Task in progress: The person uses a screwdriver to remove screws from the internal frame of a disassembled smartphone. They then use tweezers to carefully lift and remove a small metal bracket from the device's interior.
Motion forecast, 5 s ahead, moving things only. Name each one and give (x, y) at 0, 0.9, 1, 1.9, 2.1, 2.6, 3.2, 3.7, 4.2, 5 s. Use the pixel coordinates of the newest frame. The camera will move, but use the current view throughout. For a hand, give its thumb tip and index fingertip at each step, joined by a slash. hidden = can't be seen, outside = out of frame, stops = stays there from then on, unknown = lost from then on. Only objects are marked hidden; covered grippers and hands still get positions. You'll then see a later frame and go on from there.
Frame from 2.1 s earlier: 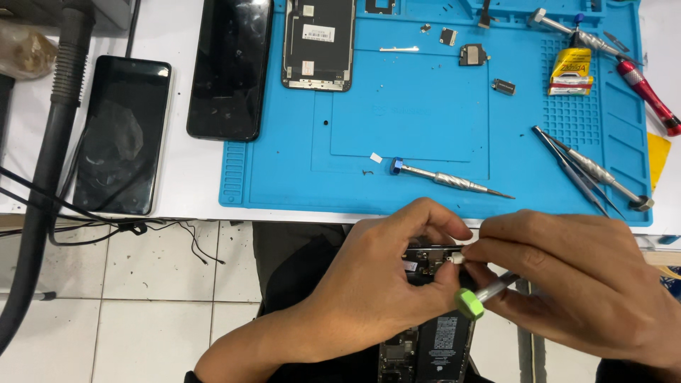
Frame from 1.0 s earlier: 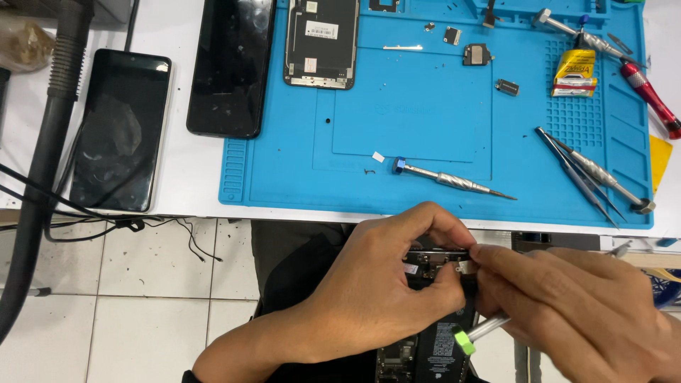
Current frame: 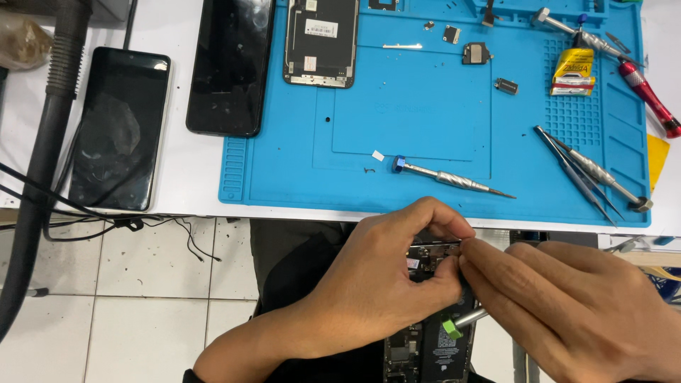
opened smartphone with exposed battery: (432, 322) (432, 326) (432, 325) (439, 326) (438, 326) (442, 324) (442, 325) (440, 330) (448, 332) (439, 325)
silver screwdriver with green cap: (532, 290) (534, 300) (528, 301) (531, 302) (528, 304) (540, 305) (535, 314) (543, 309) (554, 305) (545, 299)
left hand: (454, 264)/(471, 240) (454, 271)/(473, 251) (454, 269)/(472, 250) (460, 270)/(482, 250) (461, 271)/(481, 250) (459, 252)/(481, 245) (464, 266)/(480, 248) (465, 270)/(478, 257) (471, 272)/(483, 255) (455, 260)/(464, 247)
right hand: (484, 375)/(463, 269) (487, 301)/(467, 259) (487, 305)/(470, 261) (488, 293)/(484, 260) (485, 304)/(485, 262) (503, 302)/(489, 269) (486, 300)/(491, 259) (487, 300)/(504, 301) (501, 279)/(512, 274) (511, 283)/(489, 268)

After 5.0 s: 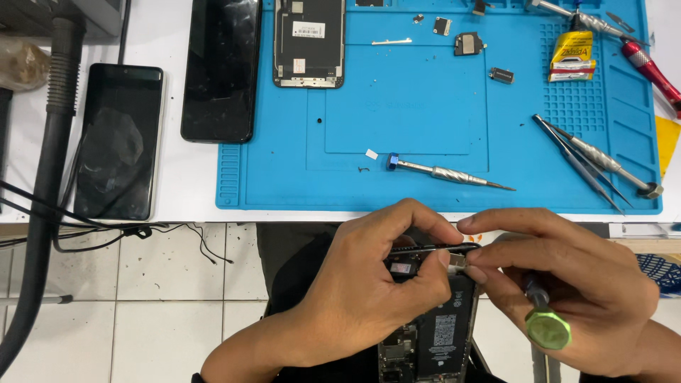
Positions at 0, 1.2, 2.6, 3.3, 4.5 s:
opened smartphone with exposed battery: (429, 323) (450, 298) (443, 305) (442, 310) (462, 322)
silver screwdriver with green cap: (536, 295) (548, 229) (535, 266) (539, 319) (564, 339)
left hand: (442, 258)/(451, 244) (463, 209)/(472, 188) (456, 239)/(471, 214) (466, 266)/(483, 247) (473, 304)/(490, 261)
right hand: (500, 279)/(481, 263) (485, 201)/(485, 195) (504, 238)/(481, 220) (501, 307)/(486, 253) (526, 334)/(514, 279)

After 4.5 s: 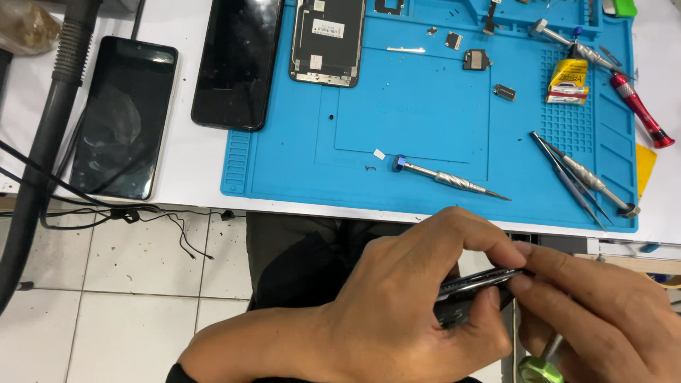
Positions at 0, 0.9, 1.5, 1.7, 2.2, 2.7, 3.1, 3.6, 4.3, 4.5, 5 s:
opened smartphone with exposed battery: (468, 314) (467, 313) (457, 305) (455, 305) (460, 301) (458, 301) (458, 293) (458, 293) (442, 295) (444, 297) (450, 286)
silver screwdriver with green cap: (559, 335) (565, 336) (558, 278) (554, 274) (543, 262) (551, 275) (554, 268) (552, 265) (571, 274) (573, 268) (542, 249)
left hand: (485, 294)/(507, 253) (489, 273)/(515, 243) (492, 253)/(497, 230) (488, 254)/(496, 228) (486, 261)/(492, 236) (484, 259)/(495, 241) (485, 253)/(497, 231) (483, 264)/(493, 218) (477, 246)/(465, 244) (478, 248)/(465, 245) (483, 247)/(472, 238)
right hand: (523, 330)/(514, 278) (518, 310)/(508, 271) (491, 273)/(491, 237) (489, 272)/(491, 239) (489, 262)/(488, 244) (492, 265)/(492, 236) (492, 261)/(494, 235) (494, 261)/(502, 242) (508, 261)/(490, 231) (517, 258)/(488, 233) (484, 251)/(485, 233)

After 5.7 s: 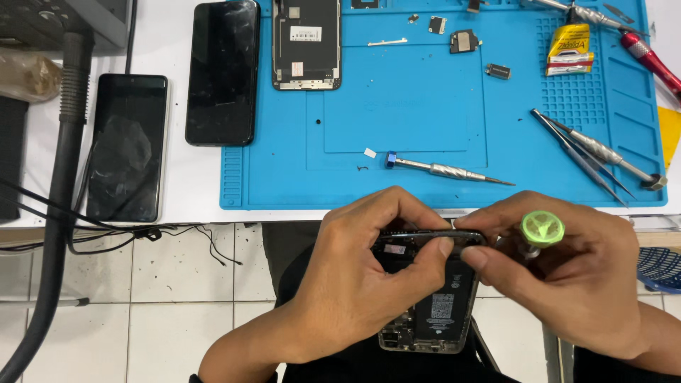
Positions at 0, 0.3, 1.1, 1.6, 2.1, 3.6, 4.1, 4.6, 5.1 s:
opened smartphone with exposed battery: (428, 292) (415, 263) (398, 233) (393, 232) (391, 233) (395, 234) stops
silver screwdriver with green cap: (531, 246) (613, 185) (548, 195) (517, 209) (503, 210) (526, 220) (525, 222) (525, 218) (530, 218)
left hand: (443, 242)/(440, 238) (421, 208)/(422, 209) (403, 171)/(401, 174) (403, 179)/(399, 180) stops
right hand: (472, 254)/(466, 221) outside/(600, 153) (538, 197)/(533, 177) (488, 206)/(504, 190) (465, 203)/(464, 193) (472, 238)/(539, 227) (483, 229)/(497, 202) (464, 244)/(469, 169) (477, 239)/(509, 205)

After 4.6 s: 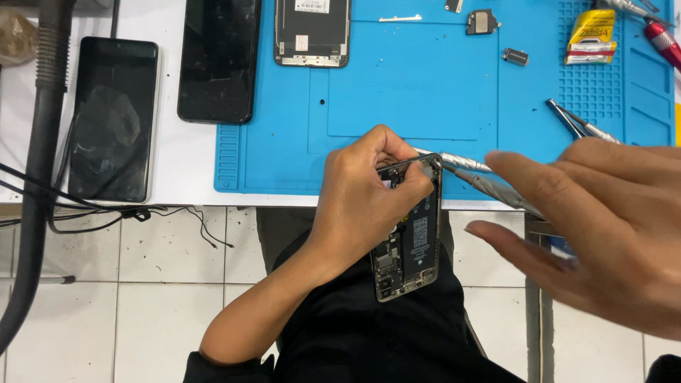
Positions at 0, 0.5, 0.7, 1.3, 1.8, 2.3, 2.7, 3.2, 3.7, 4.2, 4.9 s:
silver screwdriver with green cap: (548, 213) (550, 213) (551, 215) (580, 208) (554, 206) (554, 205) (565, 207) (568, 177) (568, 165) stops
left hand: (418, 168)/(413, 171) (418, 169)/(412, 170) (417, 170)/(412, 171) (418, 168)/(415, 172) (421, 170)/(417, 168) (424, 169)/(416, 166) (421, 170)/(417, 166) (409, 172)/(432, 151) (409, 171)/(432, 152) (409, 173)/(427, 157) (409, 175)/(431, 152)
right hand: (477, 238)/(489, 159) (491, 233)/(528, 199) (497, 235)/(524, 193) (545, 231)/(550, 184) (519, 227)/(511, 179) (518, 228)/(514, 179) (528, 228)/(520, 180) (558, 190)/(546, 165) (559, 177)/(548, 151) (558, 176)/(547, 154) (559, 174)/(540, 147)

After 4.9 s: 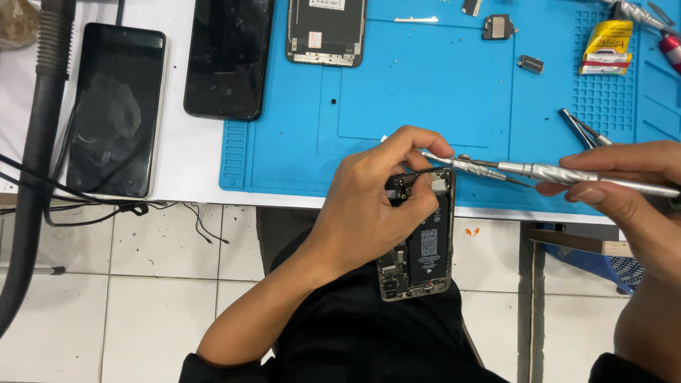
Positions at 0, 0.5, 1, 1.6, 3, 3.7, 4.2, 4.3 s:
silver screwdriver with green cap: (585, 179) (584, 178) (580, 186) (579, 187) (544, 220) (548, 217) (609, 190) (663, 124)
small metal bracket: (464, 157) (464, 158) (462, 159) (461, 159) hidden hidden (482, 150) (549, 91)
left hand: (424, 182)/(448, 160) (424, 181)/(448, 162) (424, 181)/(445, 162) (424, 181)/(444, 164) (418, 180)/(433, 146) (417, 179)/(437, 147) (421, 177)/(442, 140) (421, 177)/(441, 141)
right hand: (572, 186)/(553, 158) (571, 183)/(552, 163) (577, 197)/(560, 161) (574, 200)/(565, 162) (509, 246)/(537, 207) (508, 231)/(520, 193) (596, 202)/(573, 192) (636, 149)/(632, 144)

